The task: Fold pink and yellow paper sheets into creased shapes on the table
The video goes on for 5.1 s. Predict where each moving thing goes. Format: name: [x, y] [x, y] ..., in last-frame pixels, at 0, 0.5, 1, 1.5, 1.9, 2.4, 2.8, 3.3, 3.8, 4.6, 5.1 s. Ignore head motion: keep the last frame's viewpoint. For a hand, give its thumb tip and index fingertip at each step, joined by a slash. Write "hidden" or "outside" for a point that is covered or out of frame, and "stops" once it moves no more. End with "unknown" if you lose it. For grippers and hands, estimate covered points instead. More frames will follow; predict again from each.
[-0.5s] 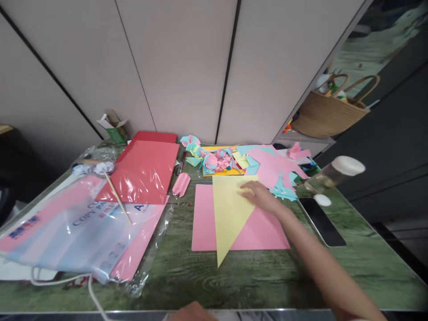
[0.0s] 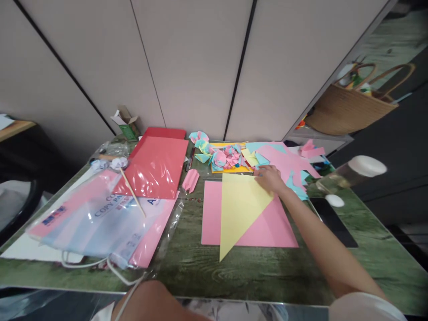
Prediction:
yellow paper sheet: [241, 203] [244, 205] [247, 206] [252, 233] [245, 229] [241, 217] [242, 221] [239, 213] [237, 212] [239, 212] [240, 214]

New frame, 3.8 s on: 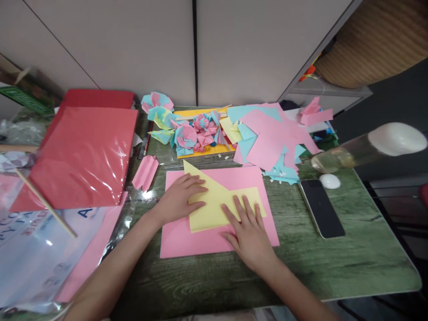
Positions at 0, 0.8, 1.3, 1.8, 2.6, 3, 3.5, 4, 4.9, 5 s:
left hand: [205, 203]/[209, 191] [197, 192]/[208, 190] [192, 184]/[199, 174] [191, 184]/[199, 174] [188, 184]/[199, 174] [189, 184]/[199, 174] [199, 210]/[206, 195] [199, 219]/[206, 203] [198, 231]/[208, 217] [197, 232]/[208, 219]

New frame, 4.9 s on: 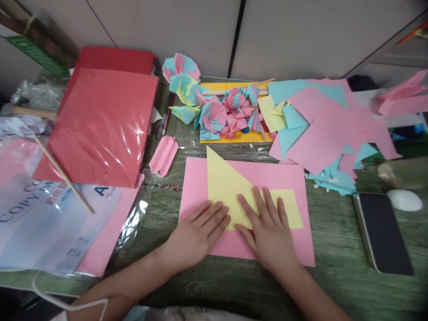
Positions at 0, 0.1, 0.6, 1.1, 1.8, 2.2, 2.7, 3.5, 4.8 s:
left hand: [217, 231]/[230, 217] [217, 233]/[230, 220] [216, 233]/[229, 221] [217, 231]/[230, 220] [216, 230]/[230, 220] [217, 231]/[230, 221] [216, 230]/[229, 220] [216, 231]/[229, 221] [225, 221]/[232, 213]

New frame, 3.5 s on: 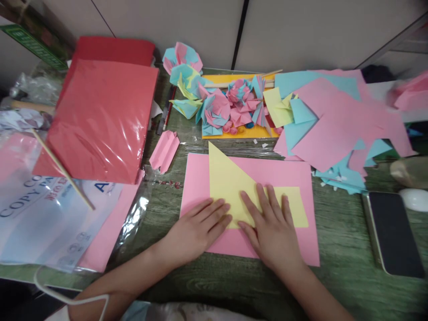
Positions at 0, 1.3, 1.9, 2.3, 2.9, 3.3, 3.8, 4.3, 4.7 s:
left hand: [218, 229]/[232, 219] [227, 219]/[234, 211] [226, 227]/[236, 213] [222, 222]/[241, 216] [225, 226]/[239, 216] [224, 225]/[240, 216] [225, 225]/[239, 214] [224, 226]/[233, 200] [225, 227]/[233, 201]

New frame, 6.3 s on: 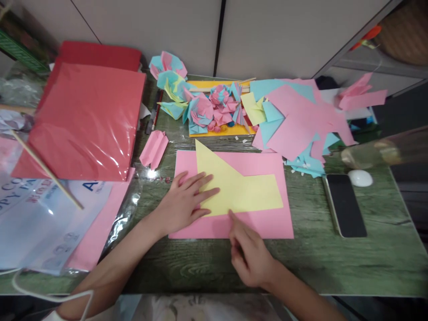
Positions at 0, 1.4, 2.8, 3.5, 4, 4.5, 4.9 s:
yellow paper sheet: [229, 185] [259, 264] [229, 296] outside outside outside hidden
left hand: [210, 210]/[219, 190] [261, 220]/[255, 214] unknown
right hand: [236, 254]/[237, 253] [296, 225]/[282, 212] unknown

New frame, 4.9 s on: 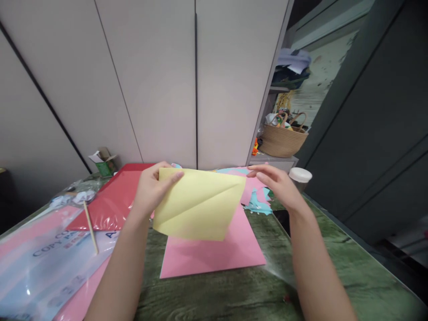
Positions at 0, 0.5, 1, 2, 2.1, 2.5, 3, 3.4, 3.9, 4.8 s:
yellow paper sheet: [197, 203] [221, 218] [228, 233] [235, 224] [235, 229] [243, 229] [257, 217] [262, 206] [223, 230] [213, 234]
left hand: [181, 175]/[174, 179] [196, 184]/[196, 176] [208, 195]/[211, 199] [219, 198]/[223, 199] [217, 198]/[220, 202] [211, 201]/[214, 206] [202, 196]/[202, 201] [184, 185]/[183, 190] [205, 186]/[205, 188] [201, 189]/[198, 191]
right hand: [255, 176]/[249, 172] [239, 187]/[239, 191] [236, 191]/[236, 192] [236, 194]/[236, 195] [236, 194]/[237, 194] [247, 190]/[248, 190] [275, 176]/[280, 174] [287, 167]/[293, 166] [252, 179]/[253, 173] [244, 200]/[245, 203]

